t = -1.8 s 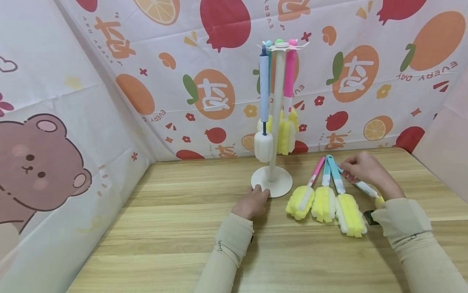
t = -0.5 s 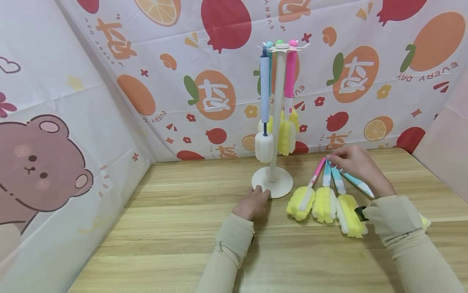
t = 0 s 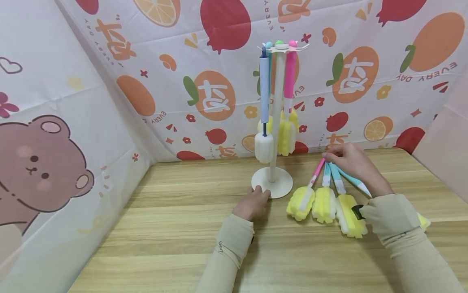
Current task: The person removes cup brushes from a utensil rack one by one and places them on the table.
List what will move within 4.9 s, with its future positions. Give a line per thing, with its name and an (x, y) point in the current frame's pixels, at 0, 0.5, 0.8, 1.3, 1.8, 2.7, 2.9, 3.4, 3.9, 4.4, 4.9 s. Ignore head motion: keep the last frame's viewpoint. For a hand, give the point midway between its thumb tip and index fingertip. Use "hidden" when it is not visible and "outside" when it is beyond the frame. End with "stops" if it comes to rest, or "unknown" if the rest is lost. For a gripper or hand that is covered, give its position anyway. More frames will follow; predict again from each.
right hand: (312, 156) (307, 154) (303, 153) (298, 153) (293, 151) (283, 142) (281, 141) (276, 137) (269, 135) (266, 134) (261, 131)

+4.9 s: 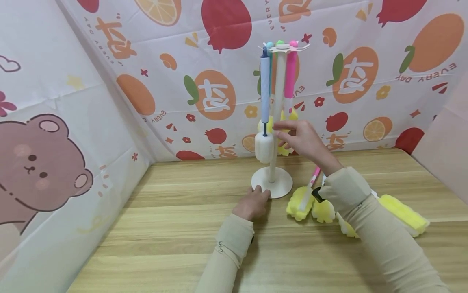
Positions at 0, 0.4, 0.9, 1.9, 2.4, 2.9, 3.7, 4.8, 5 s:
right hand: (262, 130) (259, 128) (254, 124) (249, 120) stops

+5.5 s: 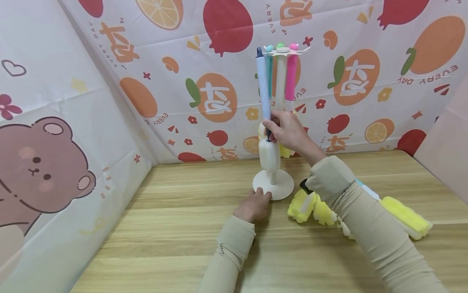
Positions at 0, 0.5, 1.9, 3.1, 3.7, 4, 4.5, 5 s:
light blue handled brush with white sponge: (266, 113) (265, 118) (281, 125) (297, 129) (309, 129) (313, 130) (325, 130) (339, 136)
right hand: (251, 123) (251, 128) (267, 135) (281, 140) (292, 138) (297, 138) (308, 138) (323, 144)

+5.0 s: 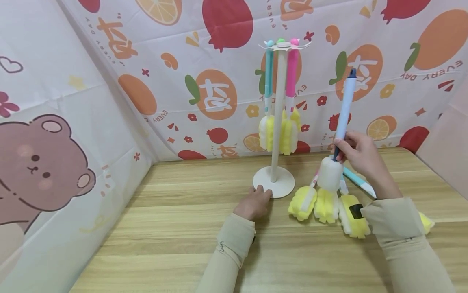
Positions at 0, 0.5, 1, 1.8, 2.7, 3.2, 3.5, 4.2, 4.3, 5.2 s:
light blue handled brush with white sponge: (341, 133) (358, 136) (358, 140) (375, 144) (377, 158) (377, 165) (377, 168) (371, 178) stops
right hand: (324, 142) (339, 143) (344, 146) (364, 146) (365, 157) (364, 163) (361, 167) (358, 177) stops

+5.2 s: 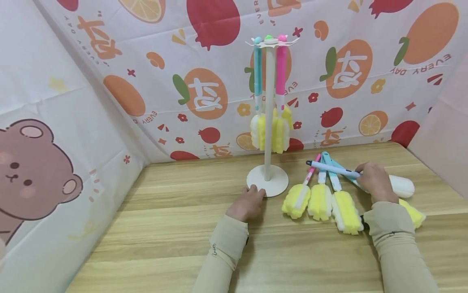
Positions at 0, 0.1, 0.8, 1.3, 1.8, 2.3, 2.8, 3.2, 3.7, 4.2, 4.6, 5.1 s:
light blue handled brush with white sponge: (362, 177) (362, 177) (362, 178) (371, 179) stops
right hand: (348, 175) (348, 176) (348, 178) (356, 178) (355, 178) (357, 172) (346, 163) (338, 157) (331, 148) (322, 142) (315, 139) (305, 139)

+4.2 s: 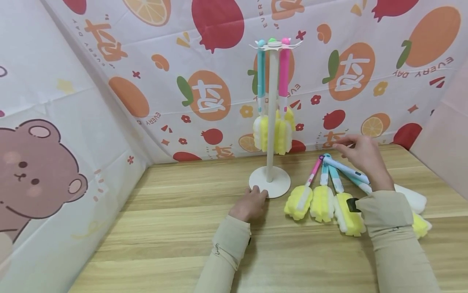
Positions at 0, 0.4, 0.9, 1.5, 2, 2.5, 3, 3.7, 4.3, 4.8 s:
right hand: (324, 144) (317, 141) (307, 141) (299, 139) (291, 135) (286, 134) (281, 127) (280, 120) (278, 115) (274, 110)

